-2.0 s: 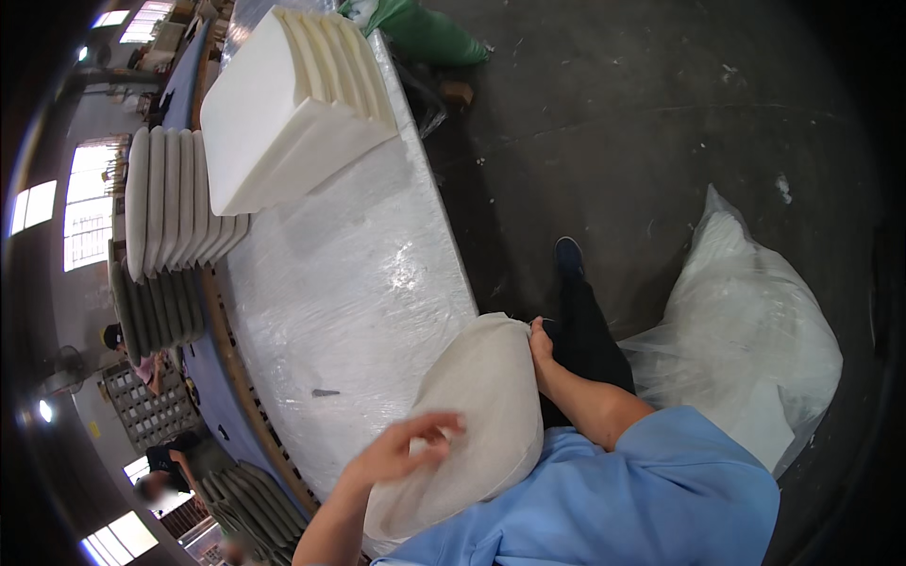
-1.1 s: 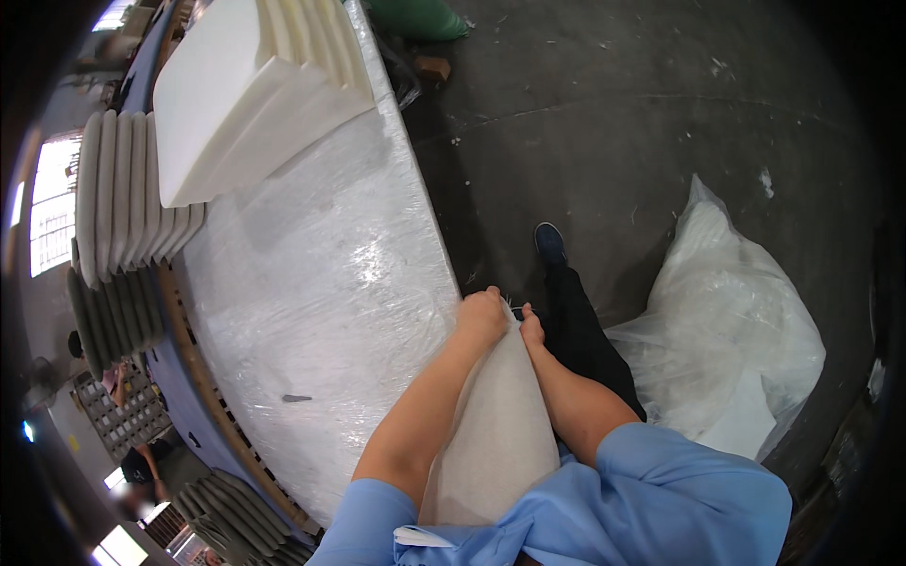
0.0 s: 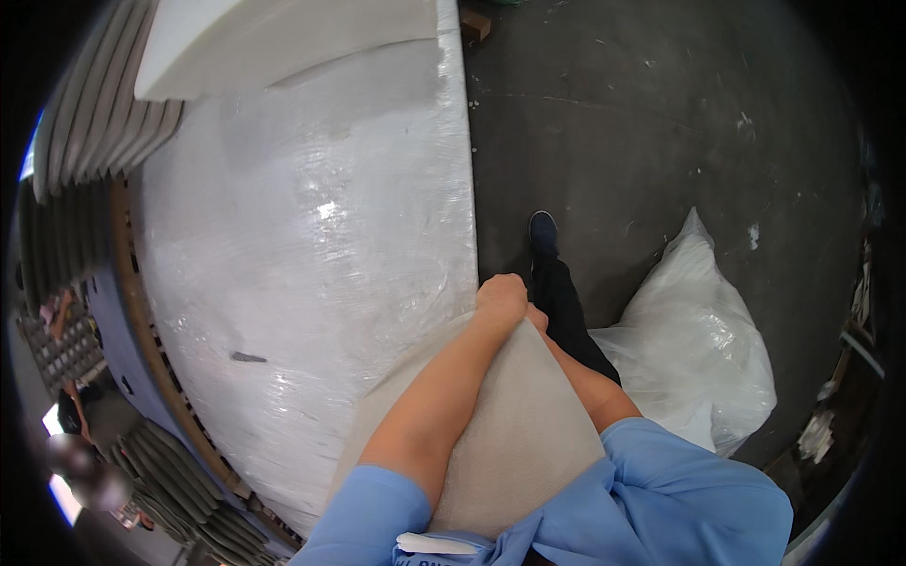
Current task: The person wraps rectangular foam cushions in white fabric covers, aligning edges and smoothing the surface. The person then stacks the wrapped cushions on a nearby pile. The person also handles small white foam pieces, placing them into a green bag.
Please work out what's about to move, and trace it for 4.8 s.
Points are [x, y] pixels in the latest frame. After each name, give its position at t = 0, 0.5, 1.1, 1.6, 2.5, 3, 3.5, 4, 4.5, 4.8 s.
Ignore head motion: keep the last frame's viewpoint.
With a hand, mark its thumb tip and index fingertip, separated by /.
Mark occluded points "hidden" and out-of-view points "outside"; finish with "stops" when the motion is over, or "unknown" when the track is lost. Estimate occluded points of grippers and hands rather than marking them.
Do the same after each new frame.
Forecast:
foam cushion in off-white fabric cover: [498, 429] [490, 428] [475, 427] [477, 436] [493, 440] [483, 438] [477, 433] [475, 431] [481, 430] [489, 434]
left hand: [524, 288]/[509, 295] [518, 305]/[510, 303] [509, 300]/[498, 296] [485, 315]/[476, 305] [506, 322]/[496, 313] [530, 324]/[515, 284] [530, 322]/[507, 308] [528, 307]/[513, 303] [522, 299]/[506, 300] [534, 294]/[516, 298]
right hand: [501, 303]/[509, 307] [507, 301]/[513, 307] [523, 284]/[506, 302] [489, 273]/[491, 286] [519, 279]/[521, 296] [552, 300]/[539, 308] [532, 307]/[504, 312] [513, 315]/[505, 323] [502, 317]/[505, 322] [512, 314]/[513, 320]

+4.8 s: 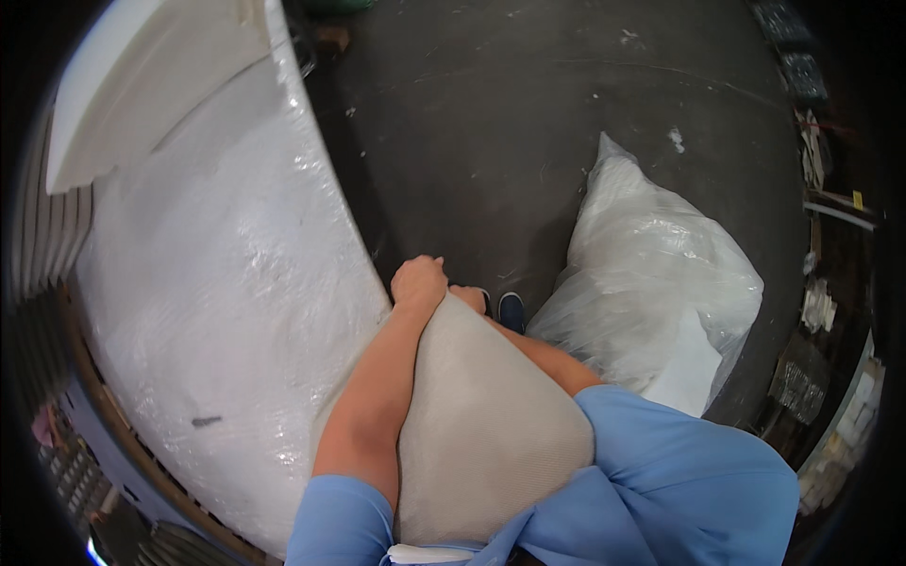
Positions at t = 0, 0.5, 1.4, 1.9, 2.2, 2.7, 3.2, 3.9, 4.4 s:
foam cushion in off-white fabric cover: [467, 422] [416, 432] [398, 445] [361, 401] [368, 441] [400, 469] [394, 397] [348, 368] [353, 374]
left hand: [441, 261]/[428, 273] [400, 327]/[401, 314] [393, 517]/[383, 496] [505, 423]/[482, 397] [491, 473]/[466, 431] [477, 423]/[459, 465] [440, 387]/[433, 443] [436, 314]/[436, 318] [447, 305]/[438, 306]
right hand: [443, 294]/[448, 300] [448, 276]/[450, 292] [247, 246]/[290, 312] [98, 347]/[138, 357] [164, 457]/[159, 436] [426, 462]/[425, 459] [442, 353]/[431, 355] [452, 344]/[435, 344] [452, 316]/[429, 332]

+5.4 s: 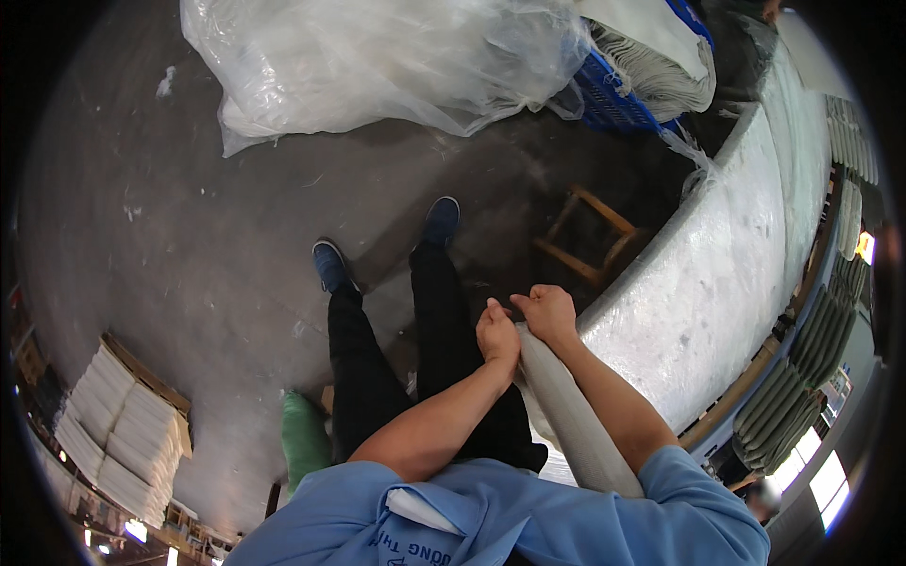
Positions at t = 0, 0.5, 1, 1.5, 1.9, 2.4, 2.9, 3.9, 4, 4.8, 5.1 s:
foam cushion in off-white fabric cover: [573, 417] [558, 421] [556, 426] [545, 437] [552, 428] [572, 422] [572, 417] [554, 425] [554, 426] [592, 507] [601, 517]
left hand: [490, 296]/[509, 311] [487, 300]/[496, 321] [487, 303]/[494, 323] [492, 300]/[495, 321] [497, 305]/[518, 322] [518, 324]/[522, 338] [511, 314]/[521, 326] [522, 317]/[520, 326] [522, 316]/[522, 326] [612, 454]/[612, 437] [641, 489]/[644, 476]
right hand: [513, 295]/[535, 311] [517, 296]/[522, 301] [517, 299]/[522, 305] [517, 298]/[520, 303] [531, 294]/[535, 302] [529, 289]/[534, 296] [519, 286]/[521, 287] [608, 280]/[592, 282] [619, 311]/[604, 311] [579, 526]/[628, 523] [619, 528]/[634, 517]

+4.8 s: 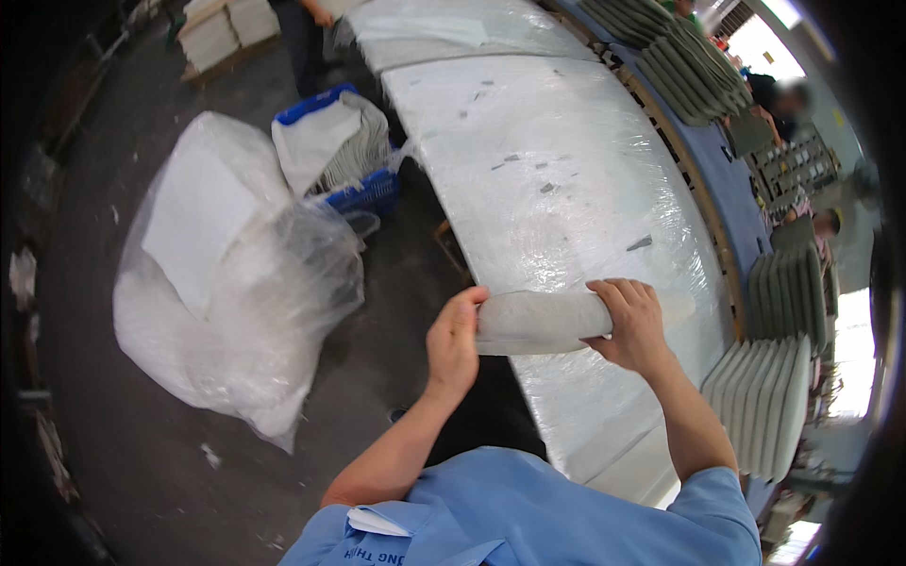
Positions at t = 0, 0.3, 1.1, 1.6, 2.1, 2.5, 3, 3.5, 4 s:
foam cushion in off-white fabric cover: [545, 321] [565, 314] [572, 357] [531, 368] [505, 374] [516, 383] [512, 379] stops
left hand: [465, 302]/[478, 294] [497, 283]/[505, 275] [479, 307]/[476, 300] [476, 311]/[456, 307] [477, 298]/[444, 269] [531, 300]/[530, 283] [532, 288]/[526, 288] [520, 287]/[510, 280] [495, 266]/[487, 266]
right hand: [589, 334]/[593, 285] [615, 293]/[626, 271] [663, 392]/[648, 380] [588, 370]/[600, 381] [566, 322]/[574, 318] [575, 317]/[577, 319] [569, 307]/[566, 314] [570, 312]/[570, 319] [575, 312]/[578, 316]

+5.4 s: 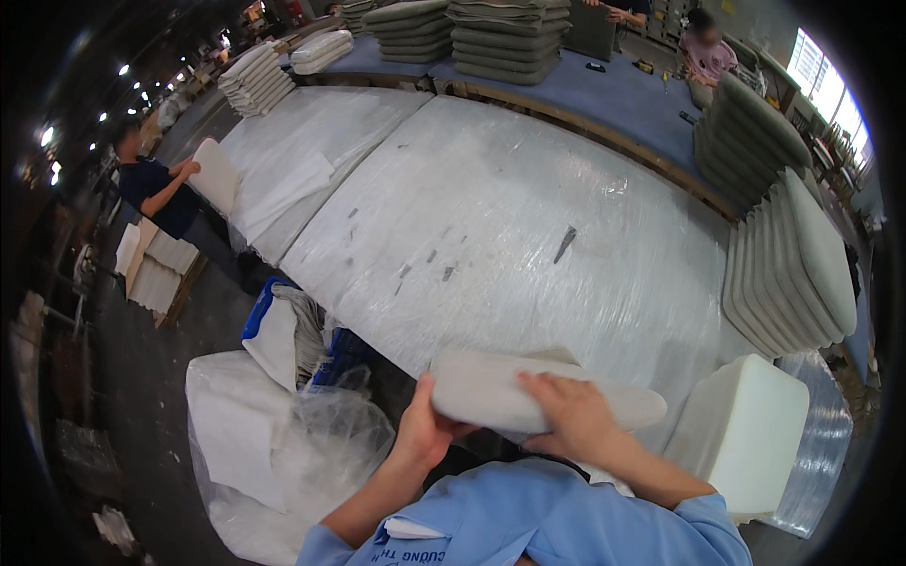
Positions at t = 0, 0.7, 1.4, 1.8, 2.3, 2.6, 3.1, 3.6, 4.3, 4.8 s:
foam cushion in off-white fabric cover: [535, 392] [563, 391] [536, 431] [536, 440] [527, 449] [522, 456] [512, 449] [515, 447] [513, 443] [522, 447]
left hand: [424, 378]/[454, 372] [450, 426]/[440, 405] [452, 414]/[460, 404] [443, 419]/[439, 405] [520, 380]/[522, 357] [527, 379]/[521, 373] [505, 367]/[495, 369] [506, 364]/[496, 365] [479, 360]/[472, 361] [488, 383]/[486, 365]
right hand: [533, 445]/[527, 380] [649, 428]/[660, 405] [572, 506]/[568, 499] [590, 377]/[594, 370] [589, 378]/[588, 374] [574, 382]/[576, 378] [567, 364]/[568, 372] [564, 361]/[567, 366] [591, 368]/[593, 375] [565, 390]/[575, 373]

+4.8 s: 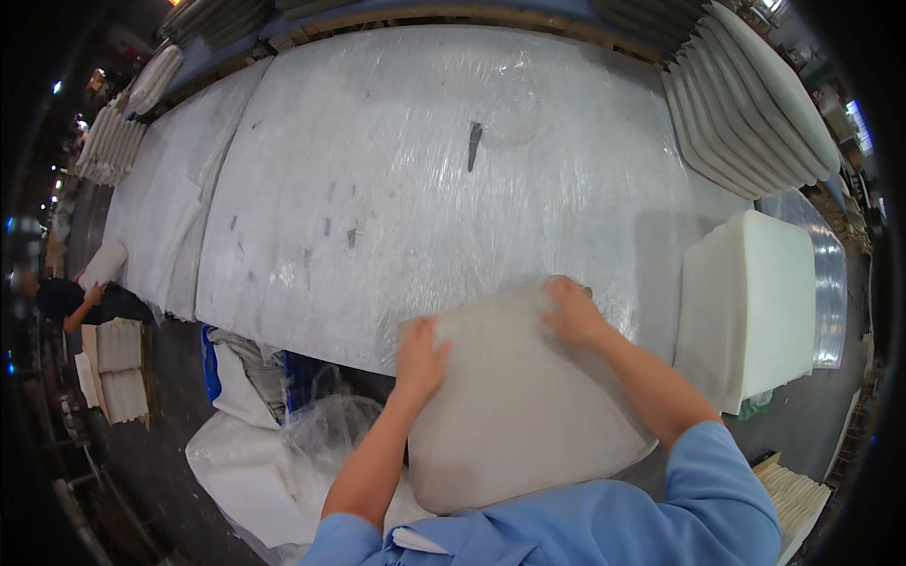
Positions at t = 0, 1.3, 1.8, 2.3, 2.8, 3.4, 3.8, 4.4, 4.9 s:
foam cushion in off-white fabric cover: [521, 403] [524, 399] [515, 391] [505, 372] [507, 357] [476, 362] [477, 369] [455, 420] [490, 397]
left hand: [450, 348]/[440, 326] [416, 416]/[414, 397] [371, 403]/[377, 387] [331, 375]/[381, 363] [319, 364]/[365, 352] [278, 318]/[315, 304] [286, 329]/[311, 324] [275, 242]/[289, 256] [403, 308]/[419, 299]
right hand: [542, 319]/[546, 293] [607, 354]/[603, 335] [649, 351]/[635, 343] [683, 320]/[642, 321] [668, 301]/[628, 307] [596, 366]/[569, 356] [587, 380]/[572, 371] [545, 477]/[531, 460] [530, 440]/[525, 429]

